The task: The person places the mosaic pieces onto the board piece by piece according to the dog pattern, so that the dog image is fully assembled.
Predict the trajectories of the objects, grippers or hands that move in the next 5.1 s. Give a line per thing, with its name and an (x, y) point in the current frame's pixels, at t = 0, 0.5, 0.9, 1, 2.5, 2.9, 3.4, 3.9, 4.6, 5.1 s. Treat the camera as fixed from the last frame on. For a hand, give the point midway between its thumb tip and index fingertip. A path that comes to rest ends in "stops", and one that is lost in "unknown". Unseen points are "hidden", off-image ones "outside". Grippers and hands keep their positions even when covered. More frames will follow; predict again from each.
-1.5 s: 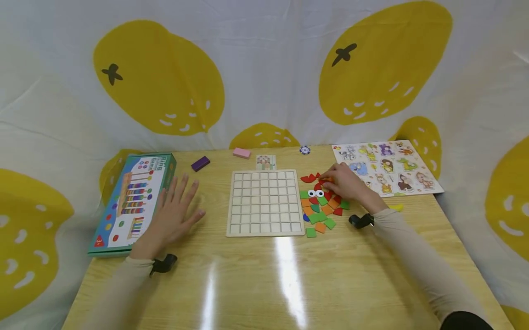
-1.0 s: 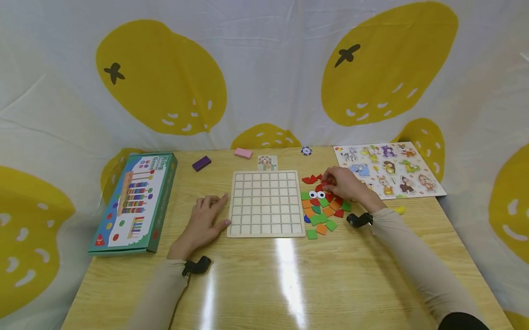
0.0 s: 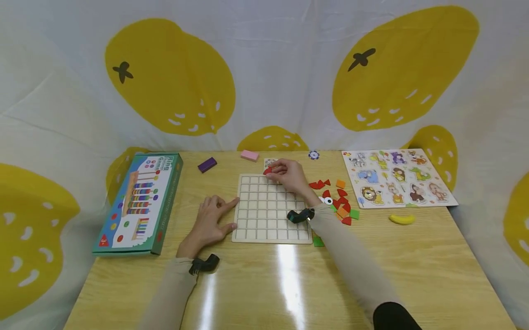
red quarter-circle tile: (268, 171) (254, 179) stops
orange square tile: (341, 183) (341, 183) (341, 183) (341, 183) (272, 172) (262, 179) stops
red quarter-circle tile: (313, 185) (313, 185) (313, 185) (313, 185) (313, 185) (313, 185) (313, 185) (313, 185) (309, 177) (288, 175)
right hand: (267, 172) (253, 180) (261, 175) (277, 171) (273, 173) (261, 180) (264, 177) (312, 184) (309, 180) (289, 175)

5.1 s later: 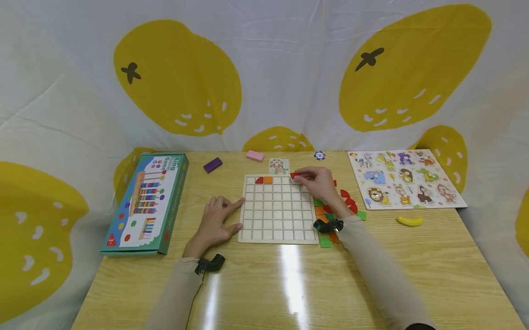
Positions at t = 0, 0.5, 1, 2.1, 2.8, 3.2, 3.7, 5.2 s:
red quarter-circle tile: (294, 175) (277, 179) stops
red quarter-circle tile: (327, 184) (327, 184) (327, 184) (327, 184) (327, 184) (326, 183) (299, 173) (251, 188)
right hand: (295, 176) (277, 181) (277, 181) (329, 199) (330, 182) (325, 184) (299, 172) (259, 184)

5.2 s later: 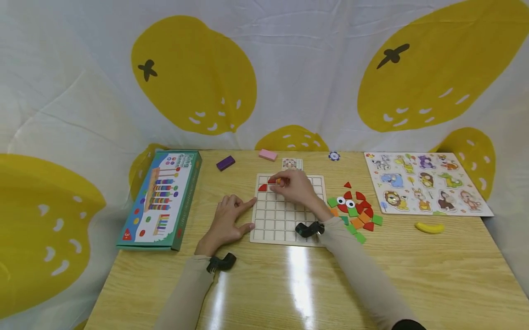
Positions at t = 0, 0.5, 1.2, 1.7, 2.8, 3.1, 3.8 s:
green square tile: (332, 202) (331, 201) (314, 188) (265, 194) stops
right hand: (271, 185) (331, 201) (311, 187) (266, 196) (287, 192) (343, 187) (345, 191)

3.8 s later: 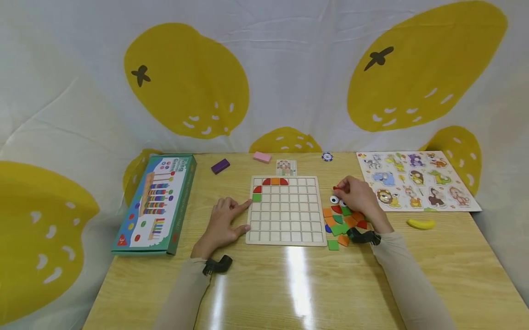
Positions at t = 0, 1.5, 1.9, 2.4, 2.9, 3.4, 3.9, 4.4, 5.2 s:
red quarter-circle tile: (336, 188) (255, 205) stops
round white eye tile: (334, 199) (334, 199) (334, 199) (334, 199) (332, 196) (288, 181) (268, 189) stops
right hand: (338, 190) (255, 205) (258, 204) (328, 193) (330, 197) (288, 181) (268, 188) (265, 189) (314, 180)

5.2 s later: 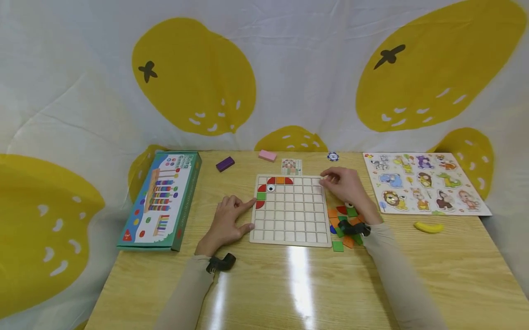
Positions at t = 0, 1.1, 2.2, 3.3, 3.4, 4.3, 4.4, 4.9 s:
round white eye tile: (348, 204) (348, 204) hidden (323, 182) (310, 181) (289, 188) stops
small red triangle tile: hidden (339, 184) (319, 180) hidden hidden (338, 189) stops
right hand: (320, 180) (339, 185) (316, 182) (323, 184) (310, 183) (289, 190) (293, 187) (340, 188)

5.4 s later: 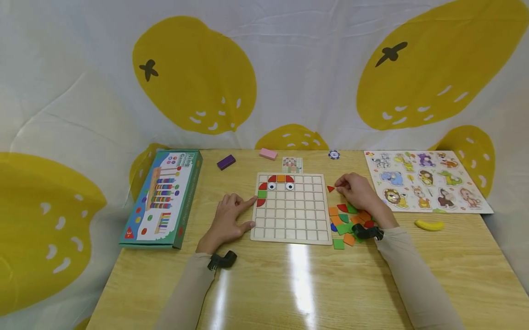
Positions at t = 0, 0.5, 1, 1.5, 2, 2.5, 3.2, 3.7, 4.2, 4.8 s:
small red triangle tile: (331, 189) (332, 187) (297, 177) (281, 185) stops
right hand: (337, 188) (330, 189) (296, 179) (279, 188) (280, 188) (287, 186) (280, 185) (279, 185) (337, 181) (355, 193)

